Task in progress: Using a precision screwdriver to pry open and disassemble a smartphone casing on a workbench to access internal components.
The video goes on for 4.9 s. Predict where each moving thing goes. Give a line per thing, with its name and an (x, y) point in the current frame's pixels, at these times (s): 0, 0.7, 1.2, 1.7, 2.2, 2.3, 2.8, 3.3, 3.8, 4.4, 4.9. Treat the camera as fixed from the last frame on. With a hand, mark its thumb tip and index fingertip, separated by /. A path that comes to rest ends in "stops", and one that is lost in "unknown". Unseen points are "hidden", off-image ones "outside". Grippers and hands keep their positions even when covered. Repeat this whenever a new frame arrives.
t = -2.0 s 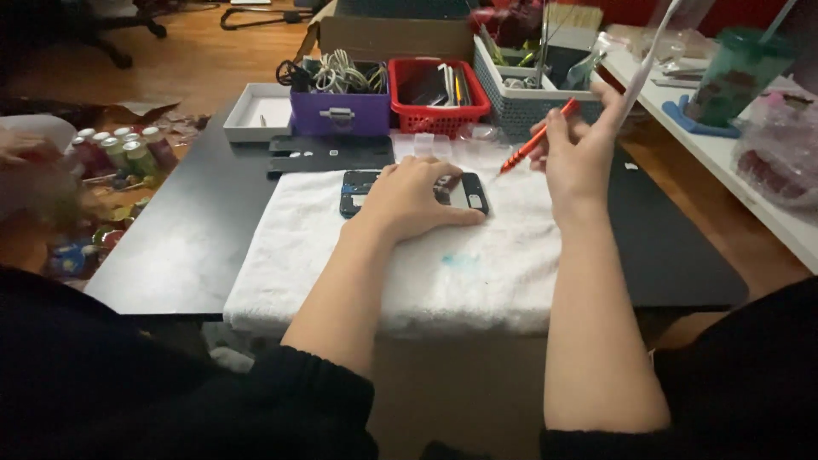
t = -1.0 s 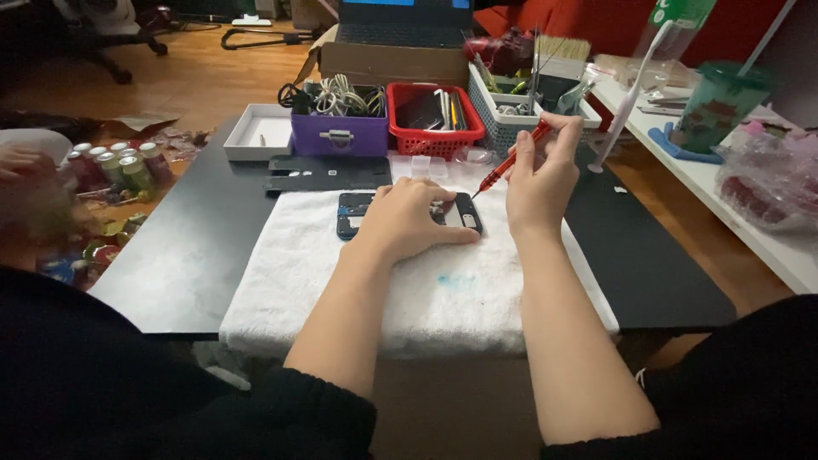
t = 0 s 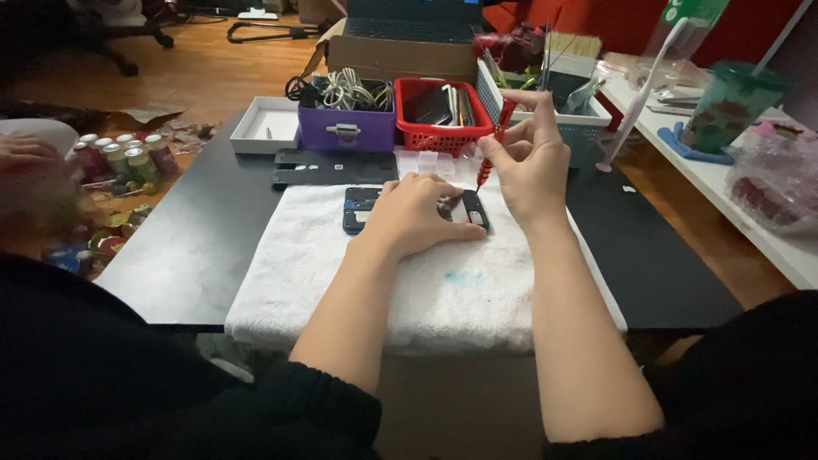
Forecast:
left hand: (485, 236)/(461, 194) (485, 237)/(461, 193) (488, 238)/(462, 194) (488, 238)/(462, 194) (487, 235)/(463, 195) (487, 234)/(462, 195) (488, 235)/(464, 194) (488, 234)/(463, 193) (488, 234)/(464, 194) (487, 235)/(465, 194) (485, 216)/(475, 198)
right hand: (479, 141)/(504, 91) (485, 153)/(508, 96) (488, 140)/(519, 98) (493, 138)/(510, 94) (493, 134)/(519, 102) (496, 135)/(517, 101) (500, 140)/(517, 101) (492, 146)/(515, 97) (493, 143)/(522, 101) (501, 148)/(518, 95) (498, 142)/(520, 99)

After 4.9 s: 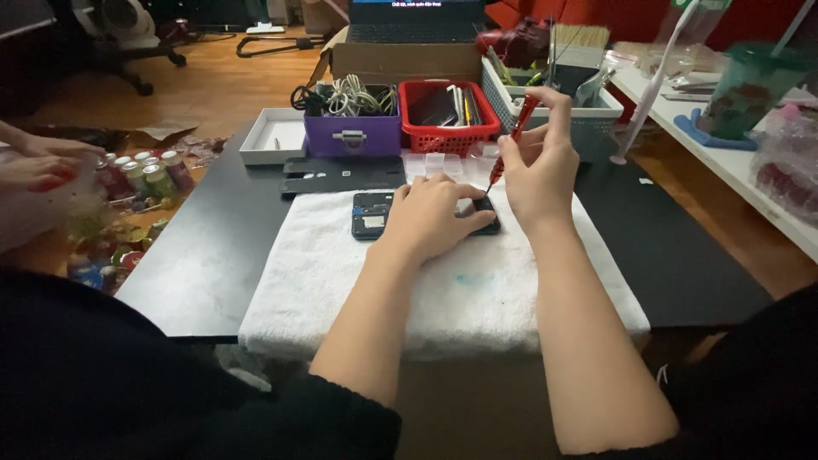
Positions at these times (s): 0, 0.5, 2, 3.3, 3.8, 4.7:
right hand: (506, 139)/(526, 93) (498, 139)/(523, 94) (514, 142)/(520, 92) (496, 146)/(511, 89) (500, 150)/(513, 92) (487, 146)/(512, 91)

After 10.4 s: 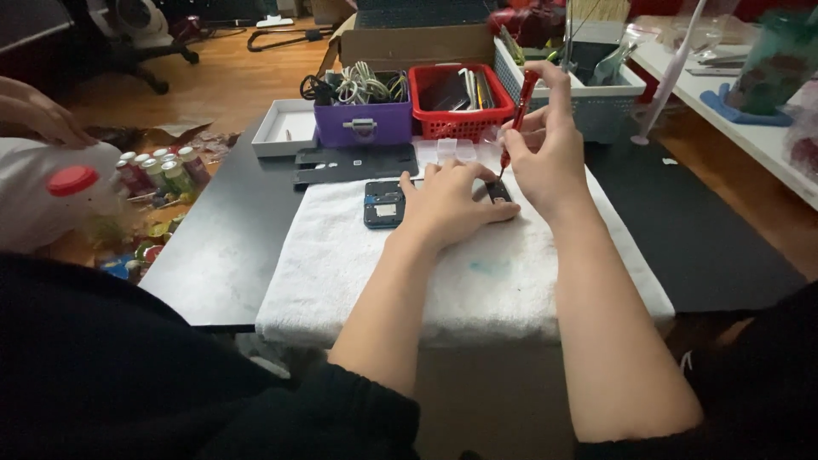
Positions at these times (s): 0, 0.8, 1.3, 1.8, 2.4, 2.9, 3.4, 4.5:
right hand: (508, 133)/(526, 66) (516, 130)/(528, 68) (508, 128)/(528, 69) (503, 128)/(532, 70) (526, 125)/(534, 69) (523, 125)/(535, 68) (515, 125)/(530, 69) (529, 123)/(547, 69)

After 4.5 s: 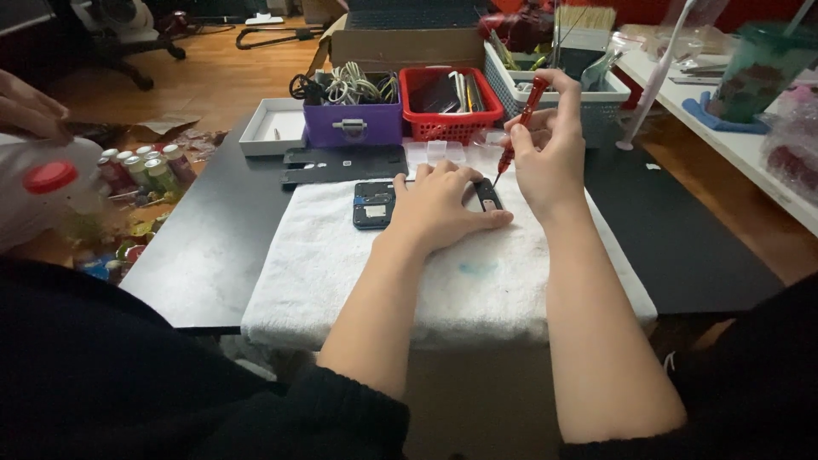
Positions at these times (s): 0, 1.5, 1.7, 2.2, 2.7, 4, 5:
right hand: (518, 128)/(535, 75) (510, 129)/(515, 76) (499, 128)/(519, 82) (499, 133)/(523, 80) (497, 130)/(529, 77) (516, 130)/(525, 78) (501, 129)/(517, 76)

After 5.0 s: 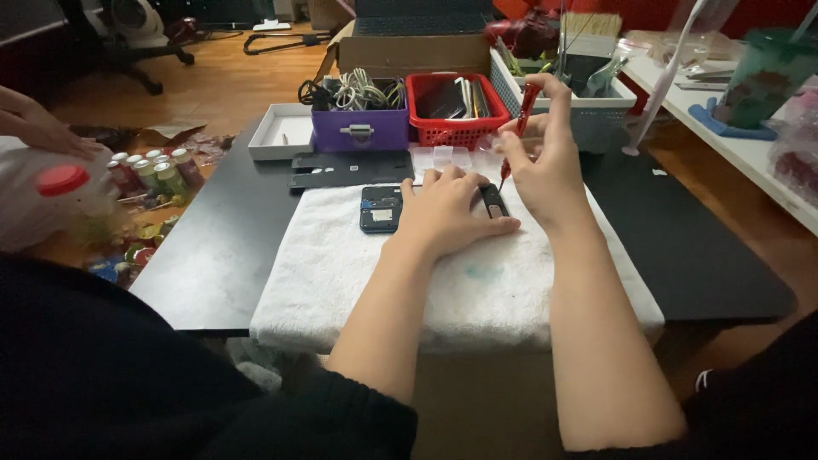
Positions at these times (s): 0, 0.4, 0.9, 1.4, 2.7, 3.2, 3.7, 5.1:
right hand: (507, 135)/(523, 83) (507, 138)/(525, 83) (512, 136)/(529, 85) (518, 137)/(528, 81) (499, 138)/(530, 84) (516, 137)/(527, 80) (503, 138)/(535, 86) (525, 138)/(532, 82)

